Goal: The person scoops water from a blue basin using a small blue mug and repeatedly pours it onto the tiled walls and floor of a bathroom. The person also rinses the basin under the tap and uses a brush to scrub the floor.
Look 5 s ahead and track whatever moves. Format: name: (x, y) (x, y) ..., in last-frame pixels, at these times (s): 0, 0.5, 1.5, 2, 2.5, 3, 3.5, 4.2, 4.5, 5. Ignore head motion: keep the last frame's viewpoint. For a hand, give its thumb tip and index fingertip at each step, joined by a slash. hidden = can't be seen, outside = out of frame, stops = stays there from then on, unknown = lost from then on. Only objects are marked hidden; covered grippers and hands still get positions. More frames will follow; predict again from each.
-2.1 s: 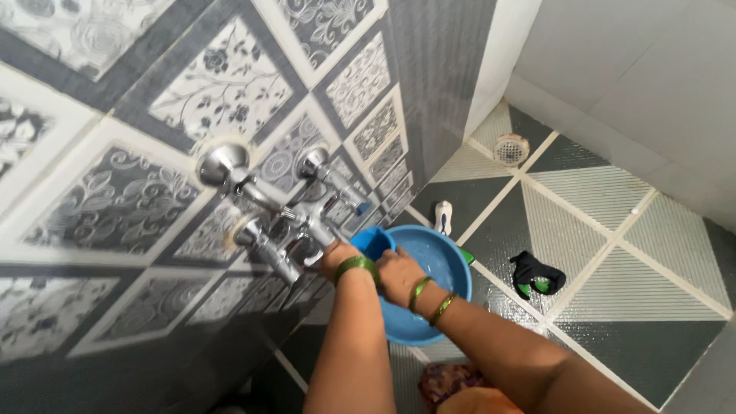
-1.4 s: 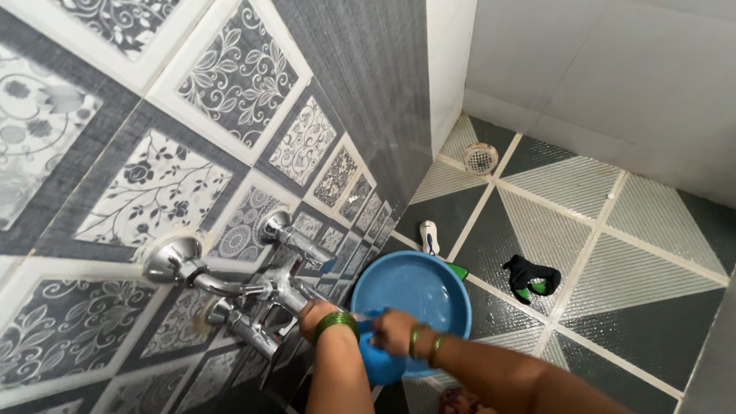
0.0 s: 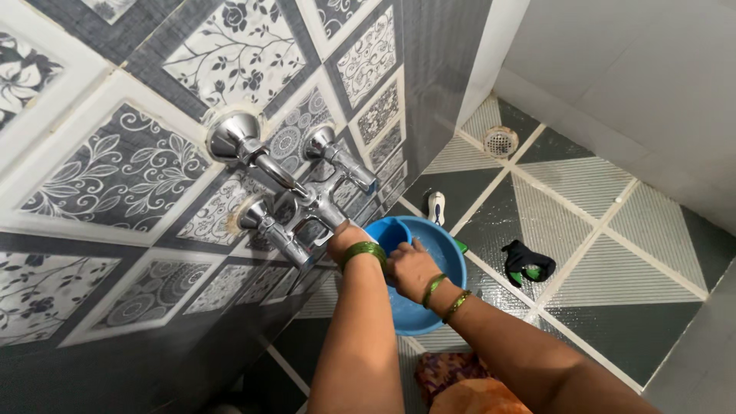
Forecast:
small blue plastic mug: (386, 238) (386, 238) (385, 238) (384, 236) (403, 314) (442, 148) (386, 242) stops
left hand: (343, 220)/(351, 234) (343, 223)/(351, 235) (343, 221)/(348, 231) (344, 222)/(347, 230) (345, 231)/(349, 244) (341, 239)/(347, 252) stops
right hand: (391, 279)/(393, 274) (395, 279)/(394, 274) (391, 275)/(396, 273) (393, 273)/(395, 270) (394, 303)/(392, 296) (444, 134)/(450, 127) (400, 285)/(393, 277) (392, 290)/(387, 281) (392, 291)/(387, 281) (386, 288)/(383, 278)

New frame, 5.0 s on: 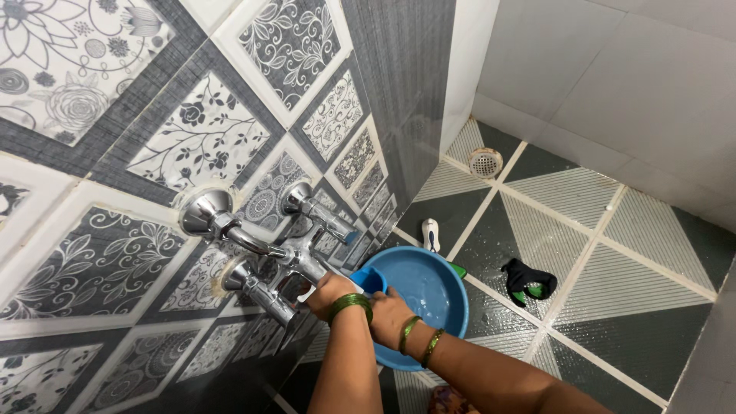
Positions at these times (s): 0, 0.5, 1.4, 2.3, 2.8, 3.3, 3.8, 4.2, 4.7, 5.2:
small blue plastic mug: (366, 284) (367, 284) (399, 265) (373, 273) (365, 279) (376, 284) (372, 280) (369, 275) (651, 256) outside
left hand: (319, 280)/(331, 293) (322, 280)/(332, 291) (323, 283)/(330, 295) (321, 279)/(331, 290) (319, 281)/(325, 288) (324, 271)/(317, 277) (318, 286)/(327, 283) (314, 291)/(318, 292) (333, 290)/(332, 296) (581, 128)/(578, 136)
right hand: (369, 328)/(367, 318) (366, 333)/(365, 322) (403, 281)/(398, 264) (357, 312)/(365, 301) (370, 319)/(373, 319) (390, 326)/(389, 325) (389, 323)/(388, 322) (393, 313)/(391, 313) (667, 263)/(660, 262) outside

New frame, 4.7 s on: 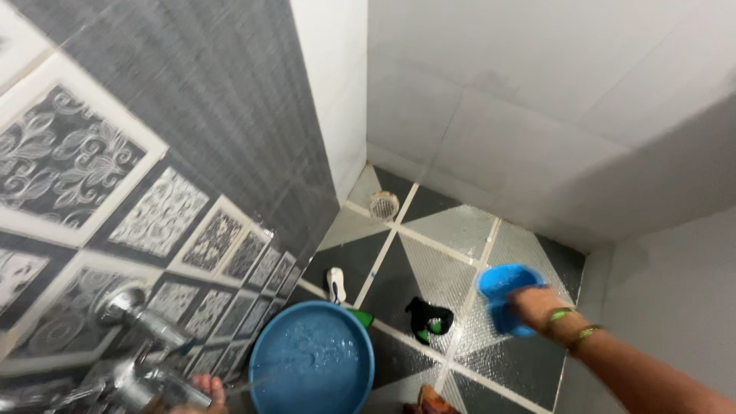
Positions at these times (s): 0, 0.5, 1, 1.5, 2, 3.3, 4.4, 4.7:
small blue plastic mug: (509, 299) (552, 117) (623, 254) (564, 135) (355, 325) (233, 368) (227, 385) (225, 392)
left hand: (202, 382)/(206, 387) (434, 188)/(435, 193) (464, 237)/(462, 238) (445, 244)/(445, 246) (346, 364)/(342, 326) (240, 403)/(248, 395) (233, 412)/(241, 408) outside
right hand: (521, 305)/(517, 304) (552, 97)/(556, 94) (626, 240)/(631, 240) (557, 115)/(554, 112) (374, 343)/(368, 333) (268, 406)/(256, 394) (263, 413)/(248, 398) outside/(247, 406)

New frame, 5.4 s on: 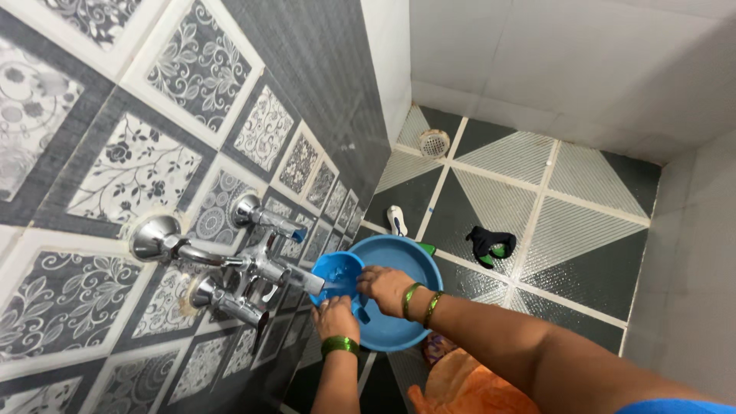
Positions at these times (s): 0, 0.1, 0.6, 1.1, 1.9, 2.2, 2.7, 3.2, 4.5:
small blue plastic mug: (338, 279) (337, 279) (336, 279) (336, 282) (412, 93) outside (531, 15) outside (336, 278)
left hand: (345, 307)/(348, 303) (344, 308)/(347, 303) (343, 309)/(347, 303) (342, 316)/(345, 309) (415, 215)/(412, 201) (437, 175)/(434, 162) (467, 96)/(450, 89) outside (336, 295)/(342, 300)
right hand: (381, 296)/(360, 287) (381, 295)/(359, 287) (383, 296)/(360, 287) (372, 296)/(361, 292) (422, 94)/(424, 93) outside (535, 13)/(538, 12) outside (359, 295)/(358, 295)

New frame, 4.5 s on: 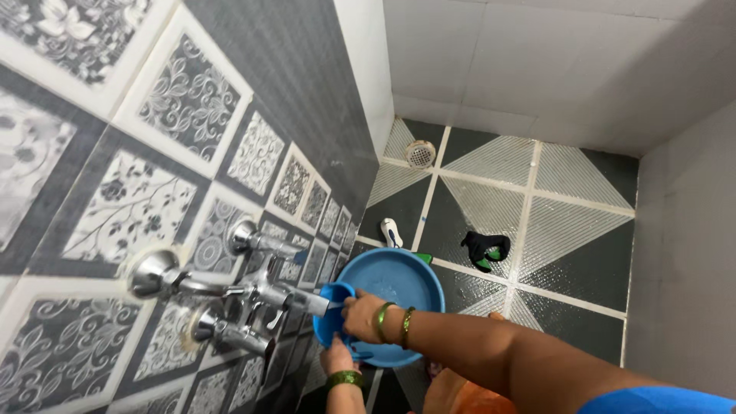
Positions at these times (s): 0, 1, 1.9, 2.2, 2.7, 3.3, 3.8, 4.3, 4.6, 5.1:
small blue plastic mug: (335, 315) (341, 306) (346, 307) (346, 306) (347, 308) (346, 309) (347, 311) (365, 311) (525, 340) outside
left hand: (336, 331)/(343, 334) (336, 322)/(334, 323) (340, 323)/(337, 325) (342, 323)/(338, 327) (342, 325)/(338, 328) (343, 326)/(339, 329) (344, 328)/(334, 332) (360, 336)/(359, 322) (507, 381)/(515, 374) outside
right hand: (358, 333)/(358, 333) (369, 335)/(358, 330) (373, 333)/(363, 329) (373, 332)/(365, 329) (374, 333)/(364, 329) (375, 331)/(364, 330) (374, 334)/(368, 329) (399, 349)/(397, 339) (561, 315)/(556, 315) outside

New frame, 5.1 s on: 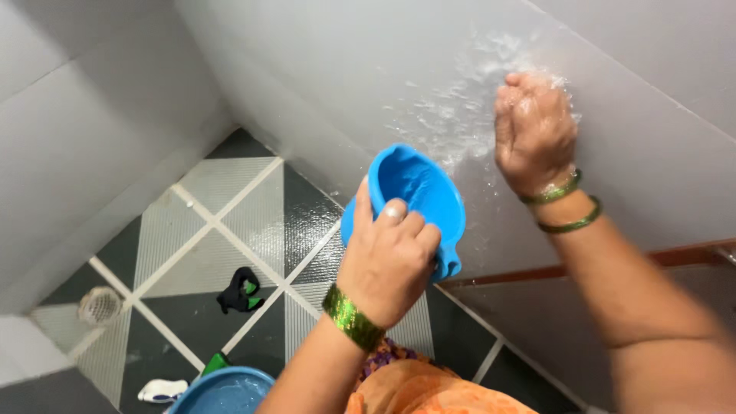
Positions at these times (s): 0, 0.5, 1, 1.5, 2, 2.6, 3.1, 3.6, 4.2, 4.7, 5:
small blue plastic mug: (405, 215) (518, 117) (452, 234) (428, 293) (300, 53) (239, 352) outside outside outside outside outside
left hand: (426, 251)/(426, 250) (606, 175)/(621, 161) (504, 278)/(510, 271) (428, 262)/(421, 252) (282, 7)/(273, 11) (262, 374)/(248, 372) outside outside outside outside outside
right hand: (487, 116)/(484, 114) (530, 179)/(534, 158) (472, 230)/(463, 202) (430, 224)/(403, 206) (324, 76)/(303, 38) (283, 10)/outside (462, 224)/(457, 215) outside outside outside outside

